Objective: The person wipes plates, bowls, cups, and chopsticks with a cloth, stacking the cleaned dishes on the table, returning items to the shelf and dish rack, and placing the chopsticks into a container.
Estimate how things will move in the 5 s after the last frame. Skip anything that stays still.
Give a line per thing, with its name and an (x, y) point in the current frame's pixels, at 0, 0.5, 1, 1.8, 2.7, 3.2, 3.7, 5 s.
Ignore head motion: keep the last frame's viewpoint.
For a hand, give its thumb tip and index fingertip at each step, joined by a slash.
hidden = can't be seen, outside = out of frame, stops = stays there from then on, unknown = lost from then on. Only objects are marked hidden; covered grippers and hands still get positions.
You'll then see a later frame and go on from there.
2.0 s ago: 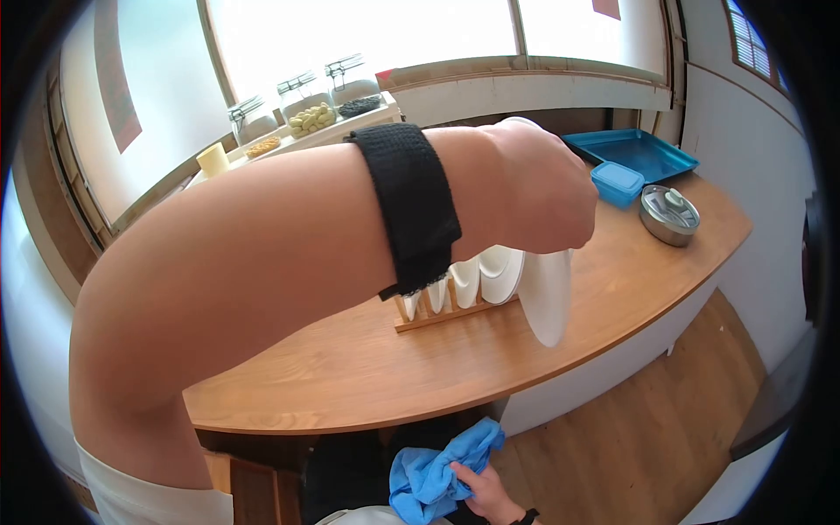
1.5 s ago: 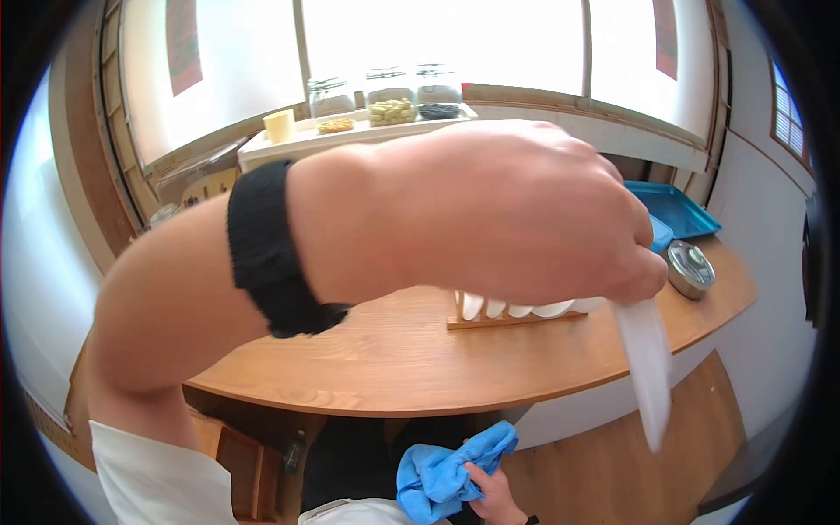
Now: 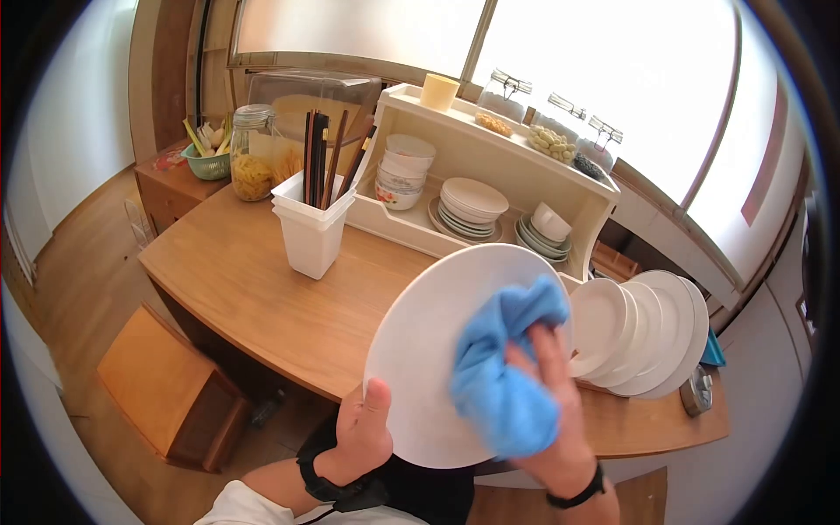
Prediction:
blue cloth: (505, 367) (494, 367) (567, 345) (576, 406) (579, 406) (530, 427) (571, 413) (586, 386)
large plain white plate: (466, 354) (451, 352) (440, 360) (461, 342) (443, 362) (438, 303) (455, 328) (450, 314)
left hand: (371, 378)/(416, 368) (345, 385)/(391, 376) (323, 400)/(367, 384) (403, 468)/(372, 393) (304, 371)/(351, 333) (318, 409)/(367, 357) (337, 362)/(354, 324) (305, 380)/(363, 341)
right hand: (493, 401)/(510, 340) (486, 404)/(488, 346) (534, 353)/(558, 301) (504, 443)/(526, 409) (516, 433)/(527, 414) (443, 459)/(469, 425) (483, 438)/(518, 405) (584, 431)/(577, 351)

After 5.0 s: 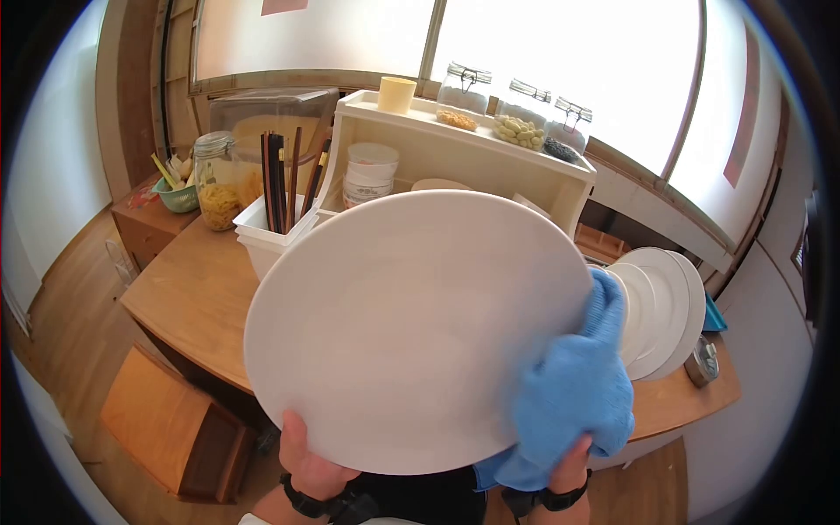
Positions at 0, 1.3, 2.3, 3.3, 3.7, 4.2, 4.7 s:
blue cloth: (575, 391) (584, 379) (530, 374) (554, 495) (433, 496) (444, 444) (434, 439)
large plain white plate: (417, 331) (439, 353) (412, 301) (496, 403) (549, 380) (762, 327) (760, 311)
left hand: (281, 413)/(338, 364) (271, 388)/(319, 363) (309, 394)/(352, 354) (373, 436)/(382, 404) (403, 466)/(416, 408) (403, 416)/(402, 369) (397, 409)/(394, 363)
right hand: (575, 441)/(563, 353) (517, 432)/(543, 399) (459, 409)/(451, 388) (606, 374)/(566, 367) (648, 361)/(618, 349) unknown

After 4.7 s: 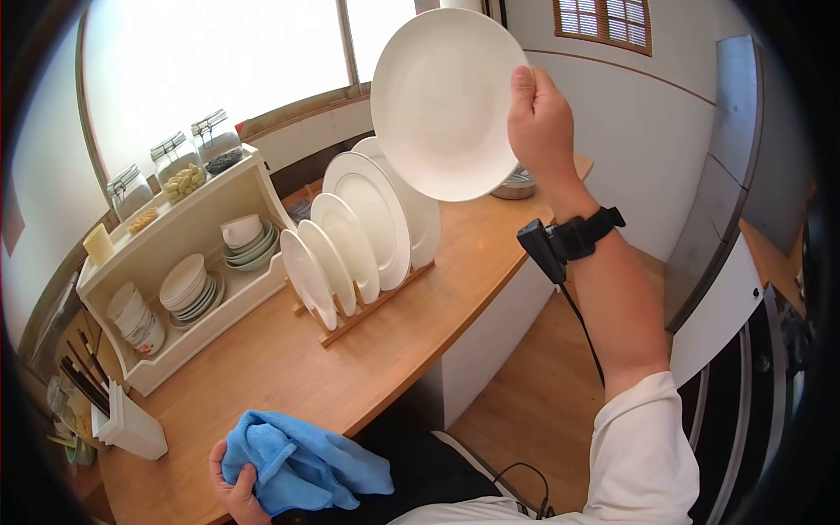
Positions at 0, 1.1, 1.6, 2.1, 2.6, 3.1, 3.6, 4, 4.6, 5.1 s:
blue cloth: (299, 462) (303, 460) (305, 462) (303, 461) (298, 460) (291, 462) (291, 460) (283, 460) (172, 354) (168, 349)
large plain white plate: (451, 105) (387, 166) (391, 164) (382, 164) (358, 157) (338, 215) stops
large white plate with silver rim: (370, 218) (370, 218) (370, 218) (370, 218) (370, 218) (370, 215) (370, 199) (370, 119) (204, 367) (197, 352)
left hand: (247, 466)/(219, 439) (253, 466)/(227, 439) (253, 465)/(228, 439) (256, 468)/(232, 444) (262, 470)/(239, 452) (262, 471)/(242, 452) (265, 471)/(248, 453) (245, 471)/(225, 462) (198, 347)/(170, 314) (200, 387)/(154, 333)
right hand: (520, 68)/(510, 81) (394, 131)/(400, 140) (389, 162)/(397, 171) (388, 163)/(392, 172) (384, 156)/(391, 151) (360, 175)/(376, 151) (366, 149)/(380, 139) (381, 31)/(405, 27) (220, 318)/(225, 334) (237, 321)/(244, 339)

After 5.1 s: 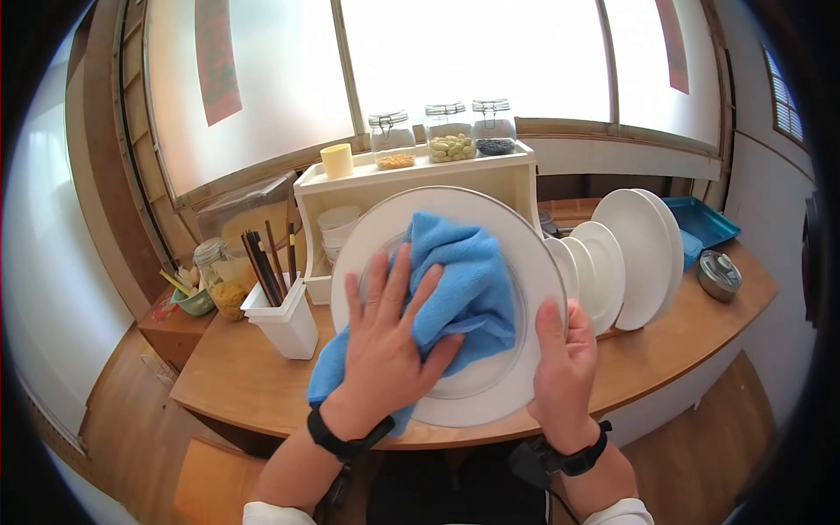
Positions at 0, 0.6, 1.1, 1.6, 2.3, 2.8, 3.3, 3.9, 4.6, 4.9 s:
blue cloth: (440, 291) (386, 303) (379, 288) (397, 393) (374, 387) (348, 342) (324, 347) (345, 395) (365, 400) (332, 369)
large white plate with silver rim: (449, 304) (447, 337) (445, 357) (488, 303) (487, 306) (483, 344) (461, 323) (473, 320) (485, 328) (455, 345)
left hand: (446, 337)/(438, 271) (422, 347)/(411, 290) (373, 310)/(364, 253) (419, 385)/(398, 358) (385, 387)/(386, 369) (346, 369)/(355, 339) (344, 370)/(337, 353) (361, 395)/(360, 383) (369, 415)/(373, 401) (343, 392)/(342, 381)
right hand: (546, 304)/(537, 320) (530, 340)/(518, 348) (524, 341)/(518, 351) (590, 334)/(584, 317) (559, 375)/(575, 325) (587, 344)/(575, 325) (552, 369)/(532, 344) (553, 389)/(535, 358) (574, 378)/(556, 350) (556, 411)/(543, 371)

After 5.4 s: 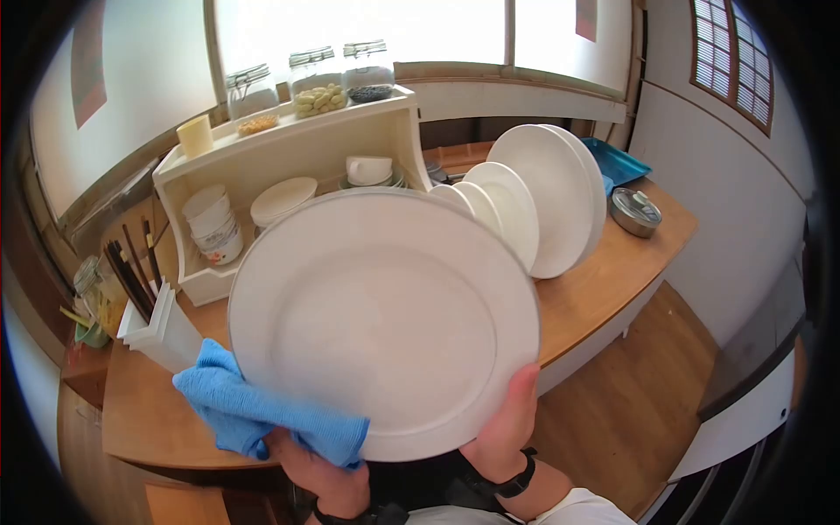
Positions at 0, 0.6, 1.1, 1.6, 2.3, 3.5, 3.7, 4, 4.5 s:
blue cloth: (256, 407) (238, 388) (274, 385) (284, 387) stops
large white plate with silver rim: (383, 325) (540, 225) (629, 114) (616, 125) (561, 165) (532, 196) stops
left hand: (265, 429)/(268, 399) (235, 392)/(234, 369) (276, 386)/(274, 370) (281, 391)/(278, 372) (276, 394)/(274, 377) (278, 398)/(276, 379) (275, 398)/(274, 380) (274, 396)/(274, 379) (283, 399)/(278, 378)
right hand: (533, 367)/(495, 337) (682, 309)/(651, 266) (725, 134)/(701, 124) (670, 112)/(655, 104) (584, 122)/(577, 123) (539, 151)/(542, 157) (541, 150)/(546, 164) (542, 152)/(548, 157) (536, 165)/(550, 135)

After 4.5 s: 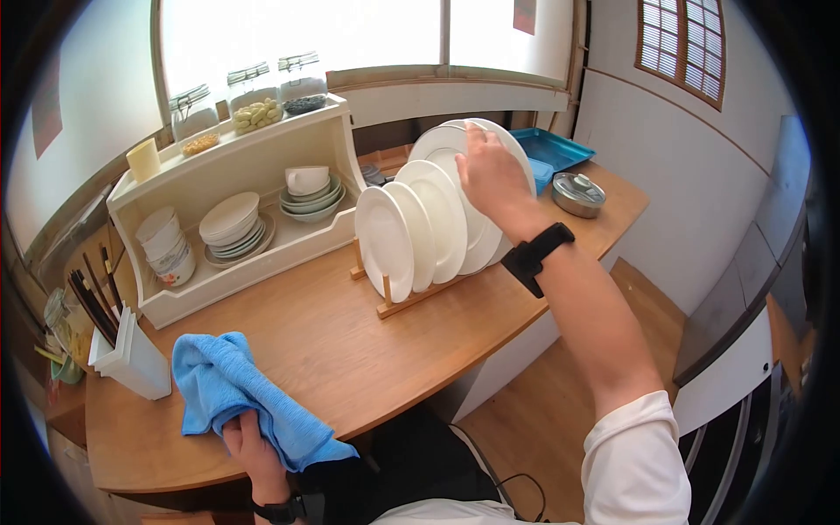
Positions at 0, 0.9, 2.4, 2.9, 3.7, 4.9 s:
blue cloth: (247, 396) (309, 418) (350, 453) (292, 403) (298, 399) (274, 413)
medium white plate: (437, 219) (437, 219) (437, 219) (437, 219) (441, 159) (298, 356)
left hand: (243, 406)/(237, 387) (323, 440)/(317, 403) (314, 495)/(327, 392) (247, 392)/(263, 371) (261, 407)/(252, 384) (358, 432)/(347, 384)
right hand: (459, 158)/(472, 127) (307, 397)/(301, 348) (357, 426)/(318, 424) (430, 192)/(443, 157) (488, 117)/(496, 98) (377, 339)/(350, 324)

